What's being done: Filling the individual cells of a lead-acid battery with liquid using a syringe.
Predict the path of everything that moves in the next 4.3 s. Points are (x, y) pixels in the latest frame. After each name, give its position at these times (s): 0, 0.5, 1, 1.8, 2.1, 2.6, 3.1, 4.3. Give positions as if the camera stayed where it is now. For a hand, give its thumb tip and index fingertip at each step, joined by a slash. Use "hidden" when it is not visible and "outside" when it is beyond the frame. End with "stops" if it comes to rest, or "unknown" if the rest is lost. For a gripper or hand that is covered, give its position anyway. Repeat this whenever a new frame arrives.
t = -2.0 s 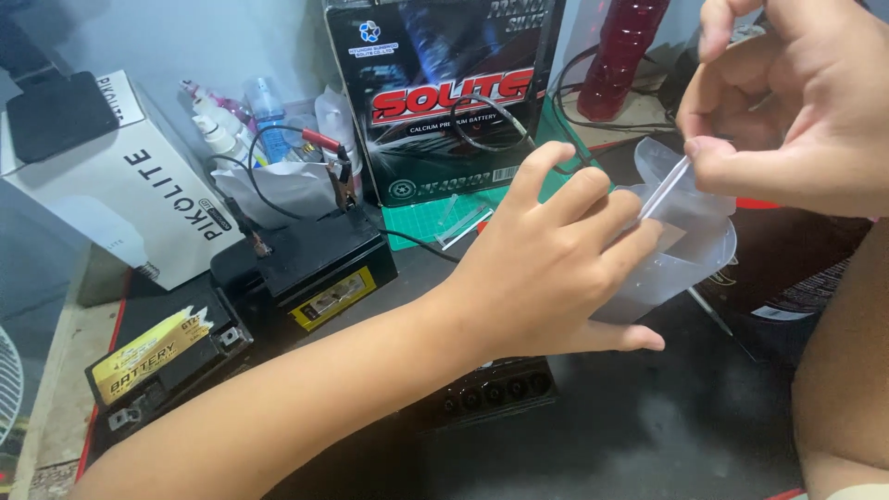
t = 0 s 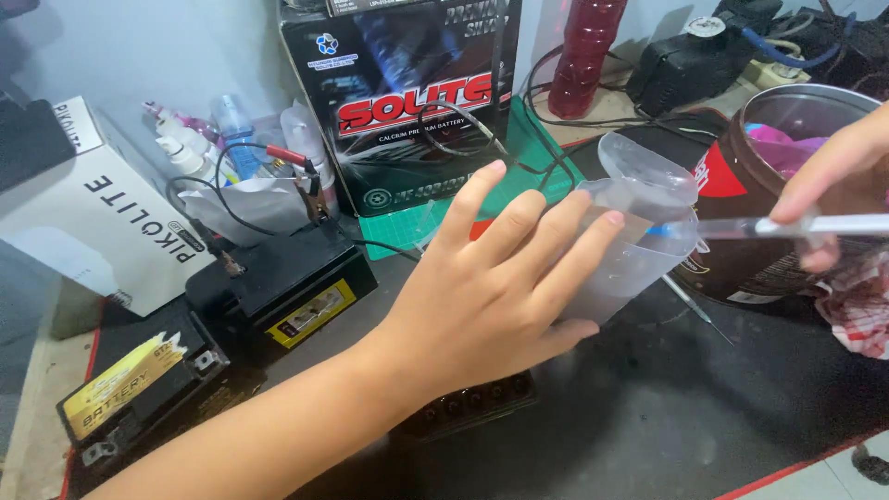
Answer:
clear plastic syringe with blue needle hub: (785, 226) (708, 231) (549, 240) (450, 337) (452, 342) (422, 389) (425, 390) (414, 388)
left hand: (590, 314)/(611, 218) (530, 404)/(485, 233) (442, 452)/(396, 303) (452, 454)/(419, 330) (456, 450)/(425, 338) (457, 449)/(424, 348) (455, 451)/(420, 342) (453, 451)/(426, 358)

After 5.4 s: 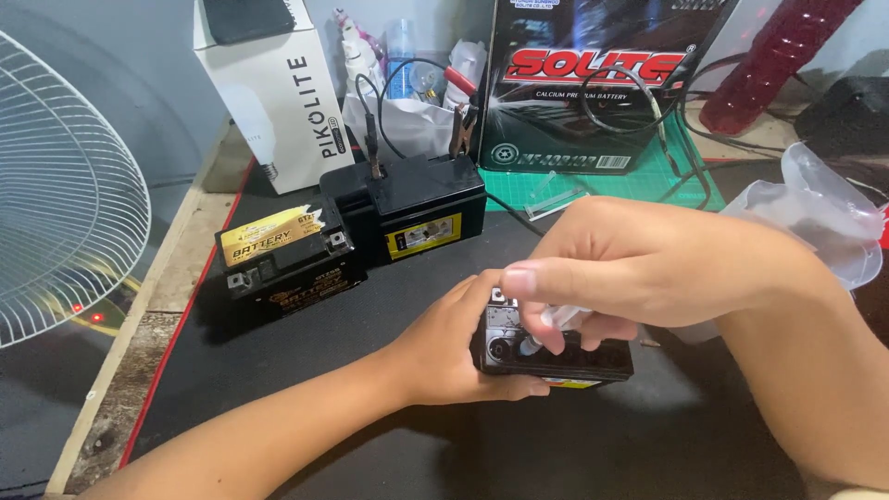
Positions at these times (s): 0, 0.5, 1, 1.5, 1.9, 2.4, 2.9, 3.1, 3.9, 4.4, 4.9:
clear plastic syringe with blue needle hub: (554, 318) (551, 317) (550, 313) (538, 334) (540, 333) (544, 330) (599, 308) (752, 227) outside (879, 132) (849, 154)
left hand: (539, 391)/(530, 289) (538, 391)/(533, 298) (537, 392)/(534, 285) (535, 390)/(528, 287) (537, 389)/(534, 287) (537, 388)/(534, 286) (531, 398)/(525, 265) (544, 386)/(534, 244) (829, 317)/outside (770, 277)/(879, 162) (805, 291)/(882, 164)
right hand: (505, 283)/(567, 358) (493, 275)/(550, 358) (502, 271)/(557, 353) (503, 313)/(565, 356) (493, 301)/(569, 352) (492, 294)/(569, 348) (619, 269)/(652, 331) (820, 165)/(788, 249) (883, 138)/(817, 182) (844, 143)/(853, 161) (867, 137)/(873, 122)

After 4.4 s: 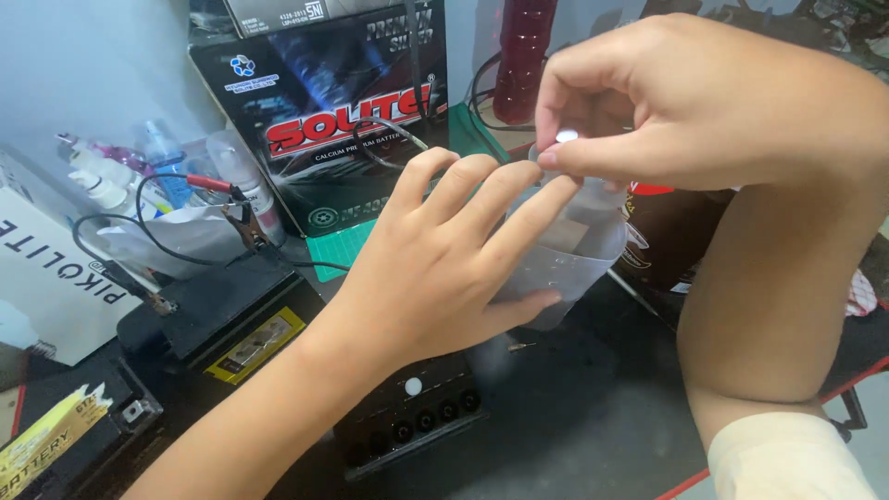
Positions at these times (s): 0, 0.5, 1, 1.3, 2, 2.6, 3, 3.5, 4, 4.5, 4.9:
clear plastic syringe with blue needle hub: (564, 143) (551, 170) (549, 228) (546, 229) (548, 203) (550, 191) (549, 188) stops
left hand: (551, 287)/(565, 179) (574, 297)/(571, 176) (579, 317)/(562, 199) (578, 319)/(564, 198) (577, 310)/(558, 201) (576, 308)/(563, 199) stops
right hand: (547, 158)/(562, 168) (558, 150)/(558, 135) (552, 174)/(541, 139) (550, 176)/(539, 134) (531, 161)/(544, 102) (551, 136)/(551, 75) (552, 128)/(551, 61) (550, 117)/(564, 127) (556, 108)/(590, 146) (557, 107)/(607, 148) (557, 108)/(599, 144)

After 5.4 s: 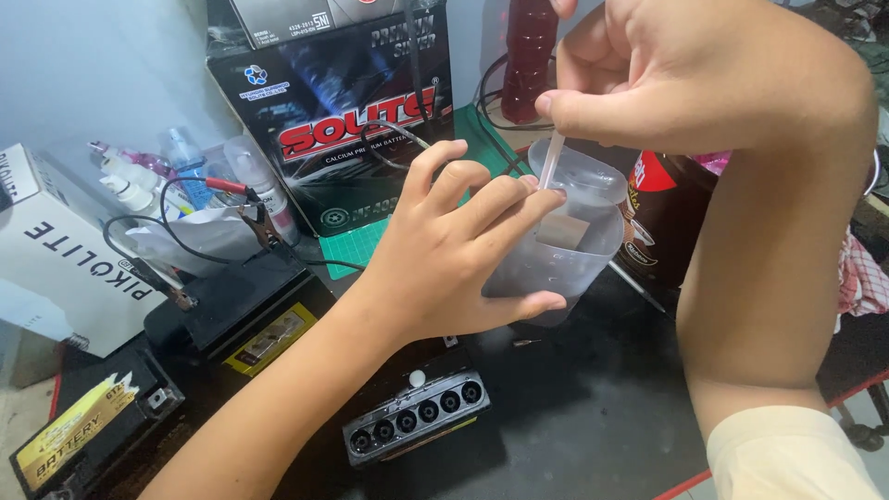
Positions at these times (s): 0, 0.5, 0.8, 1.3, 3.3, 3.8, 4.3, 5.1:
clear plastic syringe with blue needle hub: (546, 179) (547, 179) (543, 166) (543, 157) (637, 183) (344, 393) (330, 398) (344, 374)
left hand: (572, 295)/(556, 196) (571, 294)/(557, 193) (550, 233)/(552, 179) (521, 184)/(553, 170) (436, 422)/(325, 272) outside/(313, 349) outside/(334, 381) (393, 489)/(335, 382)
right hand: (554, 102)/(598, 138) (557, 99)/(559, 81) (535, 83)/(565, 116) (526, 63)/(527, 175) (625, 169)/(628, 131) (281, 248)/(362, 386) (280, 263)/(352, 391) (297, 240)/(363, 378)

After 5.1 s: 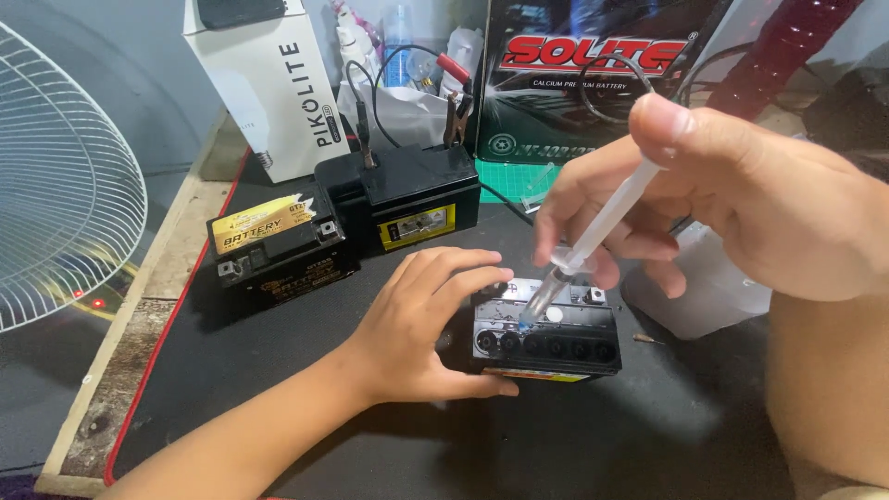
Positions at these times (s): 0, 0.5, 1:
clear plastic syringe with blue needle hub: (572, 260) (540, 296) (542, 296)
left hand: (515, 392)/(508, 276) (518, 406)/(514, 287) (521, 411)/(509, 299)
right hand: (631, 107)/(561, 277) (556, 198)/(523, 314) (544, 200)/(523, 323)

